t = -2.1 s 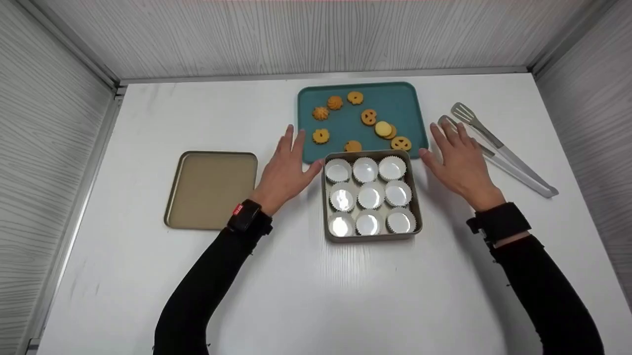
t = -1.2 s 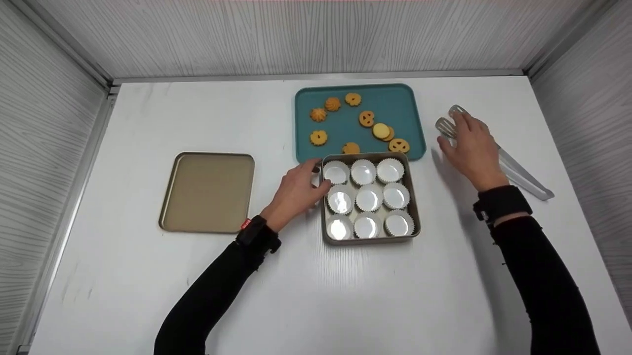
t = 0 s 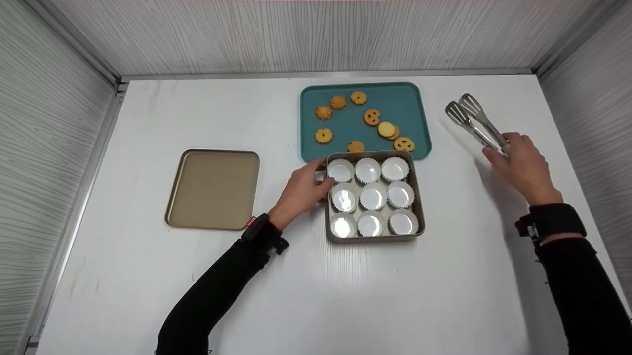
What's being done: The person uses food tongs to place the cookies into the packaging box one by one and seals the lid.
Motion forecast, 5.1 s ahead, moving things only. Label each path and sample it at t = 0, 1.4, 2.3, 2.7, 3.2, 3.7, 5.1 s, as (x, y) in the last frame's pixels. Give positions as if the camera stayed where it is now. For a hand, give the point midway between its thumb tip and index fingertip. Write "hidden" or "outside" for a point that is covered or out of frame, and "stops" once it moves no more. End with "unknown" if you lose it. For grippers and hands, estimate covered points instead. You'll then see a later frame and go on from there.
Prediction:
metal food tongs: (500, 146) (438, 149) (443, 147) (449, 148) (421, 165) (397, 180) (451, 149)
round cookie with pale underside: (386, 129) (386, 129) (393, 124) (395, 128) (360, 149) (338, 173) (340, 175)
right hand: (486, 138) (426, 146) (433, 145) (438, 145) (410, 164) (386, 183) (439, 149)

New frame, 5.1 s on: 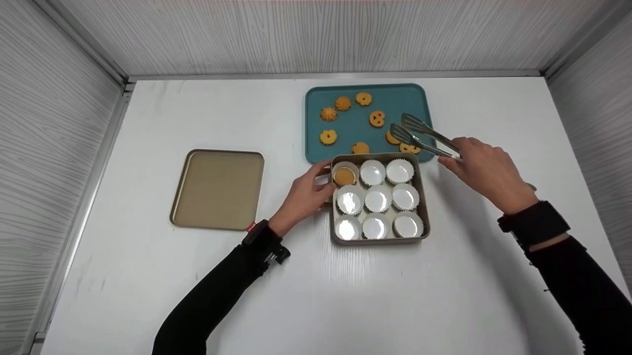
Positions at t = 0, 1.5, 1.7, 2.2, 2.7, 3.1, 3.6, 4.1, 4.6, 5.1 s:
metal food tongs: (457, 153) (455, 156) (458, 163) (446, 185) (442, 186) (441, 186) (443, 186) (484, 169) (482, 167) (468, 158)
plain round cookie: (394, 137) (394, 130) (390, 135) (375, 166) (372, 169) (373, 171) stops
pretzel-shaped cookie: (410, 148) (410, 148) (410, 148) (410, 148) (410, 148) (410, 148) (410, 148) (410, 148) (407, 145) (400, 138)
right hand: (444, 151) (441, 154) (441, 161) (430, 182) (426, 183) (425, 184) (427, 182) (467, 164) (463, 163) (450, 155)

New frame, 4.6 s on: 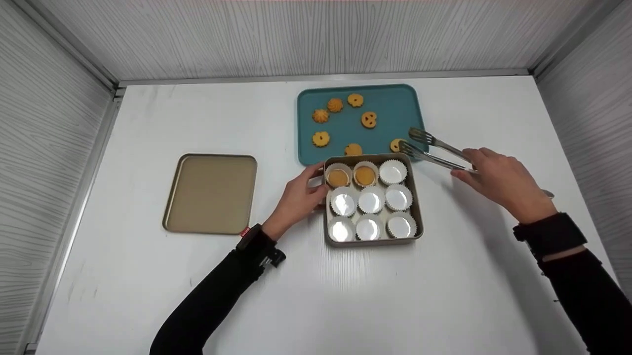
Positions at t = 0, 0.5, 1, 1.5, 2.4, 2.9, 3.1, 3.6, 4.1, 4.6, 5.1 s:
metal food tongs: (473, 166) (460, 157) (453, 154) (453, 154) (465, 157) (476, 163) (481, 169) (474, 182) (471, 182) (459, 184) (465, 181)
pretzel-shaped cookie: (399, 146) (392, 139) (393, 136) (396, 131) (398, 128) (401, 133) (400, 141) (391, 163) (391, 169) (389, 171) (391, 175)
right hand: (455, 163) (442, 154) (440, 153) (441, 149) (449, 155) (457, 162) (459, 168) (456, 183) (454, 184) (447, 184) (451, 180)

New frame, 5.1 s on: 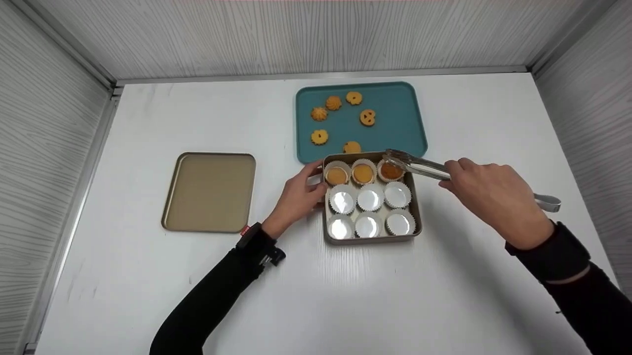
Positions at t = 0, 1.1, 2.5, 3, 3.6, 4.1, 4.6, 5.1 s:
metal food tongs: (463, 177) (427, 134) (420, 135) (428, 135) (435, 137) (437, 136) (444, 147) (442, 172)
pretzel-shaped cookie: (367, 117) (367, 117) (376, 115) (386, 117) (385, 112) (385, 109) (382, 113) (366, 144)
right hand: (449, 177) (417, 132) (410, 134) (418, 133) (426, 132) (428, 132) (427, 144) (425, 173)

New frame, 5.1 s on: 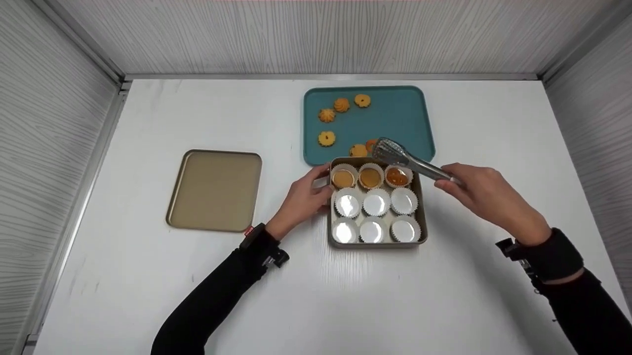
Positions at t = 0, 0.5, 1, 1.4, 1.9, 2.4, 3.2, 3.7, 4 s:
metal food tongs: (450, 178) (431, 207) (423, 211) (422, 211) (424, 206) (432, 184) (408, 145) (388, 140) (386, 140)
pretzel-shaped cookie: (374, 148) (352, 188) (345, 198) (345, 202) stops
right hand: (433, 179) (414, 208) (409, 216) (406, 216) (406, 207) (414, 182) (391, 144) (370, 140) (369, 141)

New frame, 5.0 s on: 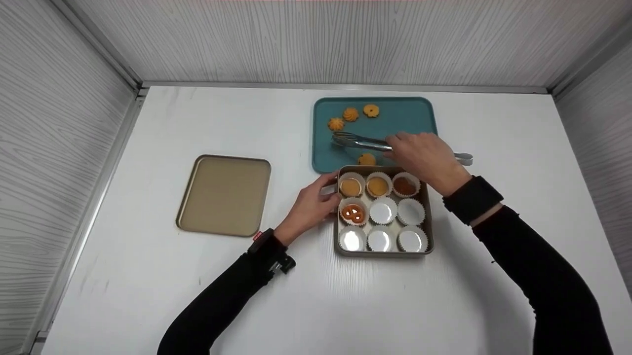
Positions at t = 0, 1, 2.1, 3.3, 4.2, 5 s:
metal food tongs: (398, 149) (451, 180) (465, 220) (461, 212) (445, 150) (433, 148)
flower-shaped ring cookie: (339, 143) (376, 160) (381, 210) stops
right hand: (386, 149) (433, 181) (444, 225) (441, 211) (430, 148) (417, 149)

